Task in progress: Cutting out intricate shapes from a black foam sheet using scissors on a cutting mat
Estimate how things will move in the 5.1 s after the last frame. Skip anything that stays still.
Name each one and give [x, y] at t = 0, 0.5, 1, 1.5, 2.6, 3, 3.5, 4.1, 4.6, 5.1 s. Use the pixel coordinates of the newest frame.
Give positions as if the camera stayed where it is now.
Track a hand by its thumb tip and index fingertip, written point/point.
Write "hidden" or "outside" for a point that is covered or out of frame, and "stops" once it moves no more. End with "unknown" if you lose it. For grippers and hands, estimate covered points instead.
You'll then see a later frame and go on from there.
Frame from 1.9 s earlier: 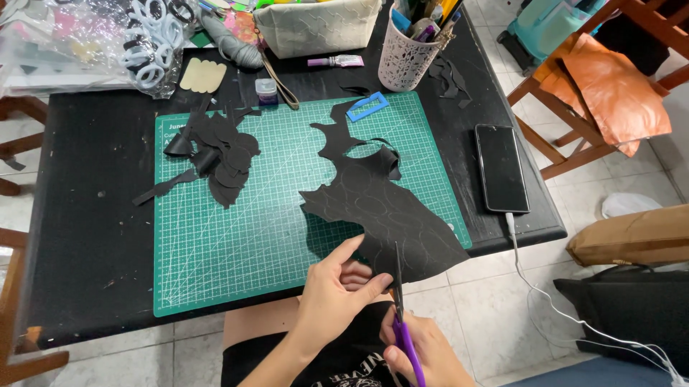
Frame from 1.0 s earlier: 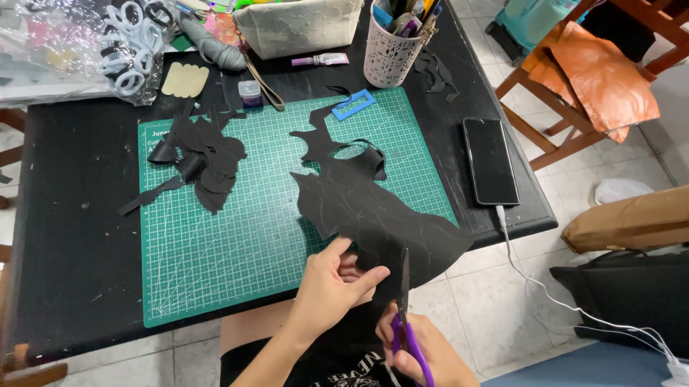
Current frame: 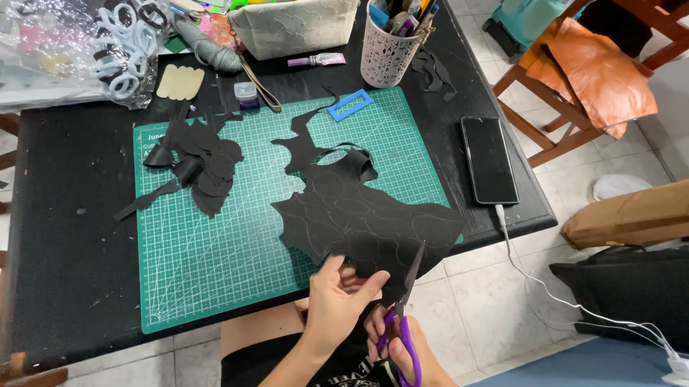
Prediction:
purple-handled scissors: [398, 310] [401, 310] [403, 312] [403, 314] [404, 318] [404, 321] [399, 321] [402, 321] [415, 329] [401, 312]
black foam sheet with traced outlines: [362, 219] [360, 220] [360, 220] [361, 223] [361, 228] [358, 230] stops
left hand: [387, 274]/[358, 281] [386, 277]/[366, 274] [385, 279]/[344, 286] [383, 279]/[338, 286] [377, 295]/[326, 288] [371, 300]/[343, 295] [368, 301]/[325, 296] [365, 301]/[345, 295] [357, 295]/[307, 286] [366, 301]/[356, 287]
right hand: [391, 345]/[379, 335] [395, 345]/[382, 338] [397, 350]/[386, 343] [399, 352]/[395, 347] [416, 360]/[409, 354] [415, 359]/[417, 356] [414, 361]/[416, 354] [415, 359]/[424, 347] [434, 367]/[440, 366] [418, 352]/[428, 341]

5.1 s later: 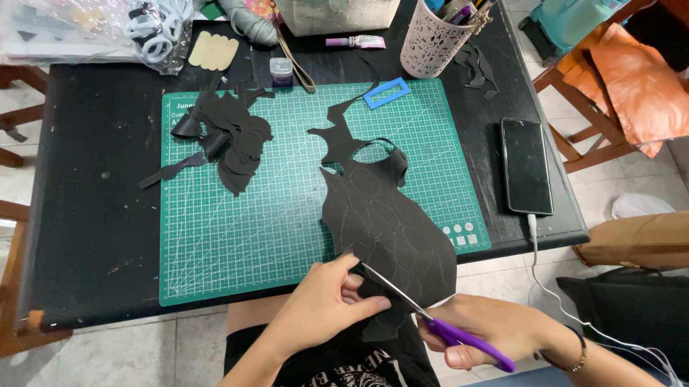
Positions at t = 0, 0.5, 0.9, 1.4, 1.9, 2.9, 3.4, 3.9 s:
purple-handled scissors: [428, 318] [427, 313] [427, 310] [428, 309] [420, 317] [407, 326] [410, 328] [413, 323]
left hand: [390, 302]/[379, 286] [389, 303]/[362, 291] [389, 302]/[362, 288] [388, 303]/[358, 289] [380, 292]/[366, 317] [382, 298]/[377, 316] [383, 283]/[331, 288] [392, 286]/[377, 254]
right hand: [449, 364]/[451, 350] [445, 357]/[453, 339] [448, 354]/[454, 336] [446, 351]/[456, 332] [439, 356]/[437, 353] [401, 362]/[402, 364] [402, 362]/[406, 367] [409, 355]/[392, 352]

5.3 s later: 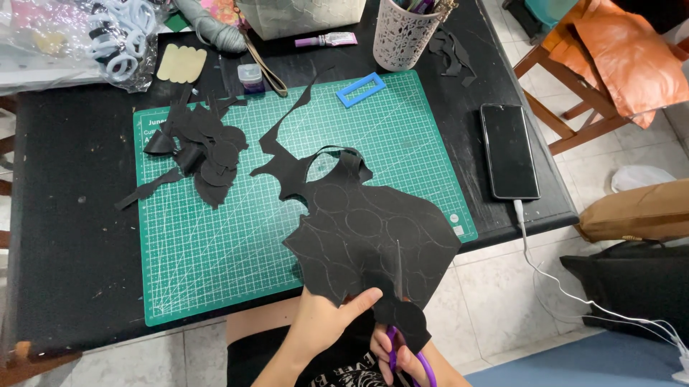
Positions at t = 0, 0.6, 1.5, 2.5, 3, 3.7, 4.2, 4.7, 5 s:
purple-handled scissors: [399, 319] [400, 324] [396, 327] [368, 334] [352, 322] stops
black foam sheet with traced outlines: [369, 232] [369, 237] [366, 245] [342, 234] [344, 240] stops
left hand: [376, 291]/[358, 261] [372, 300]/[352, 262] [365, 306]/[348, 257] [326, 277]/[282, 284] [331, 290]/[284, 294] [332, 289]/[300, 287] [328, 293]/[313, 280] [335, 289]/[302, 287] [333, 293]/[290, 293]
right hand: [404, 352]/[389, 353] [406, 357]/[392, 361] [403, 360]/[401, 375] [365, 368]/[370, 375] [357, 362]/[354, 360] [347, 365]/[344, 357] [352, 365]/[355, 354] [353, 362]/[335, 351] [354, 365]/[357, 357]

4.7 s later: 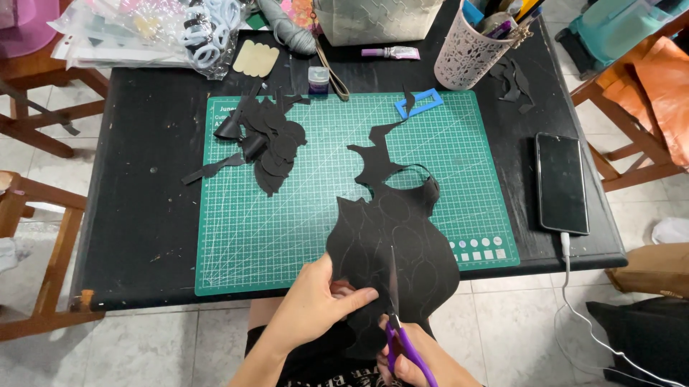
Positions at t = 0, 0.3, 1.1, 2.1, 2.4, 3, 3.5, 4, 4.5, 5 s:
purple-handled scissors: [395, 321] [395, 324] [402, 322] [411, 318] [409, 319] [395, 322] [395, 319] [407, 297] [406, 289] [405, 285]
left hand: [375, 290]/[343, 283] [374, 293]/[333, 286] [373, 302]/[356, 284] [375, 304]/[368, 278] [369, 291]/[366, 250] [380, 292]/[371, 267] [378, 289]/[367, 246] [355, 280]/[334, 211] [354, 280]/[331, 206] [353, 276]/[327, 205]
right hand: [396, 361]/[370, 350] [398, 364]/[392, 359] [415, 363]/[411, 356] [427, 360]/[433, 347] [422, 358]/[426, 350] [390, 357]/[380, 355] [384, 347]/[384, 359] [421, 340]/[430, 323] [418, 335]/[435, 308] [418, 331]/[438, 303]

